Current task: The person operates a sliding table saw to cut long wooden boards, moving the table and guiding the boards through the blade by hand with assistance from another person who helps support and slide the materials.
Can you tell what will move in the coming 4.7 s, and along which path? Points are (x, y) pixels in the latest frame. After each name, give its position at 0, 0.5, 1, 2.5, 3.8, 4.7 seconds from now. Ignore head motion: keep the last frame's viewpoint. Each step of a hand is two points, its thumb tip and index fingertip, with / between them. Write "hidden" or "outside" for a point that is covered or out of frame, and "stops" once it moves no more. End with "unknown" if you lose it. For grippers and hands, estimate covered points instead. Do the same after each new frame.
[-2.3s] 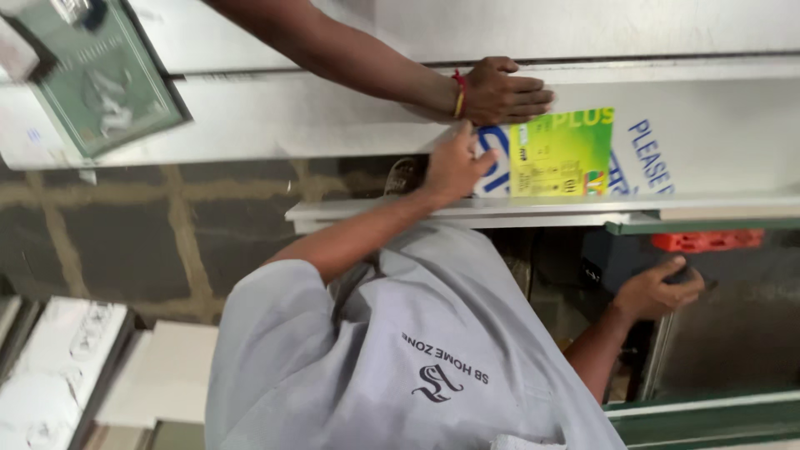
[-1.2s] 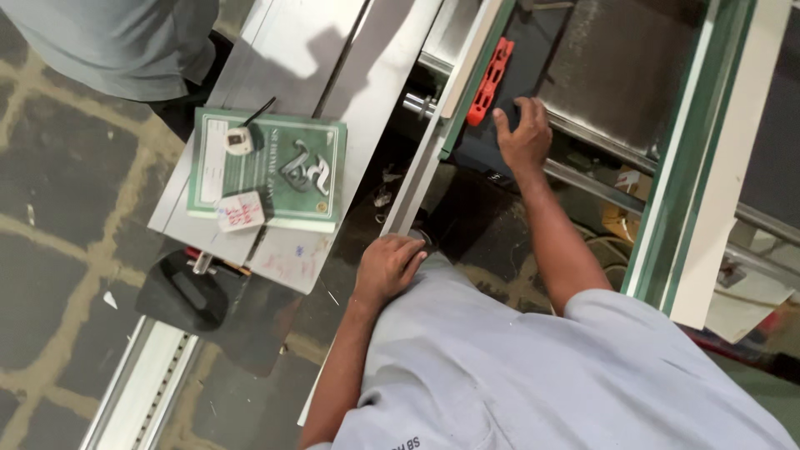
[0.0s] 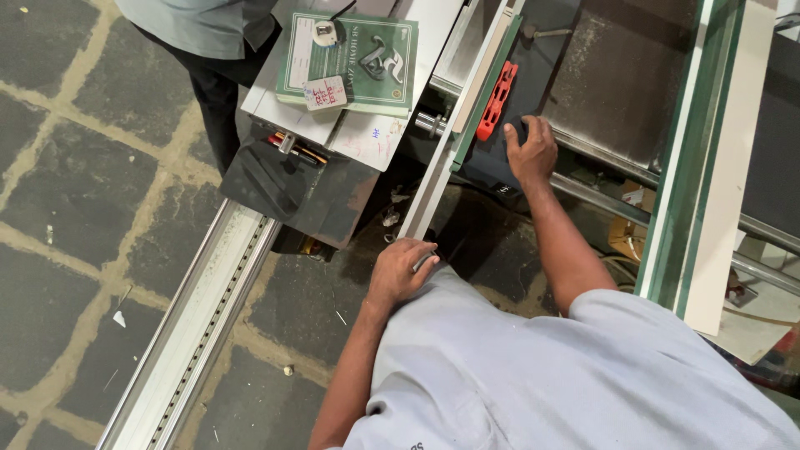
long white laminated board with blue print and a green sticker: hidden hidden (395, 63) (395, 63) (282, 266) (349, 263)
left hand: (436, 258)/(432, 245) (434, 255)/(432, 244) (434, 257)/(433, 245) (435, 258)/(434, 247) (264, 289)/(226, 277) (330, 309)/(295, 294)

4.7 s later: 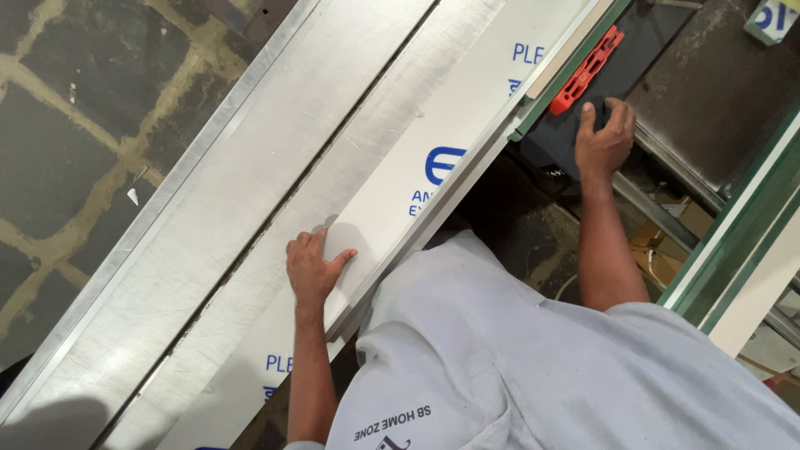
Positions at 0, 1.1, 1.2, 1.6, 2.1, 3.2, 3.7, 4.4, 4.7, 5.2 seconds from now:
long white laminated board with blue print and a green sticker: (381, 212) (438, 112) (463, 80) (431, 129) (411, 151) (525, 20) hidden hidden hidden hidden
narrow green push stick: (572, 66) (572, 66) (572, 66) (572, 66) (572, 66) (530, 63) outside outside outside (584, 16)
left hand: (355, 255)/(323, 232) (470, 96)/(426, 85) (486, 61)/(445, 47) (400, 148)/(387, 133) (379, 198)/(346, 174) (451, 152)/(447, 131) outside outside (571, 40)/(563, 15) (548, 106)/(553, 57)
right hand: (588, 105)/(608, 101) (561, 108)/(595, 97) (561, 107)/(595, 97) (565, 99)/(592, 90) (552, 104)/(584, 97) (560, 101)/(594, 93) (561, 101)/(601, 89) (567, 92)/(607, 77) (565, 93)/(606, 79) (568, 88)/(603, 75)

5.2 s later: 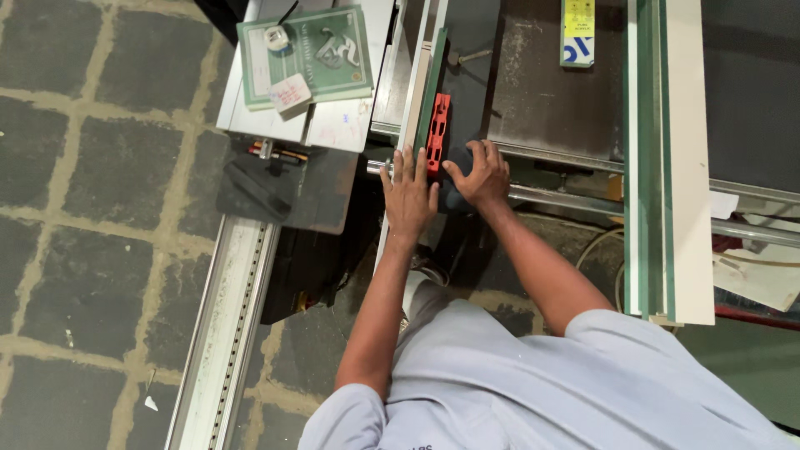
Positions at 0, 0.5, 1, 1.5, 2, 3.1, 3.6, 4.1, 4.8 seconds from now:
left hand: (435, 187)/(420, 149) (414, 260)/(396, 227) (408, 274)/(392, 248) (407, 281)/(395, 256) (406, 277)/(396, 255) (408, 280)/(404, 260) (410, 277)/(407, 256) (409, 273)/(406, 251) (398, 267)/(392, 247)
right hand: (446, 165)/(470, 144) (446, 163)/(468, 144) (442, 159)/(466, 142) (457, 163)/(478, 151) (453, 162)/(474, 155) (459, 147)/(481, 139) (466, 143)/(486, 133) (464, 139)/(485, 129) (450, 133)/(468, 122)

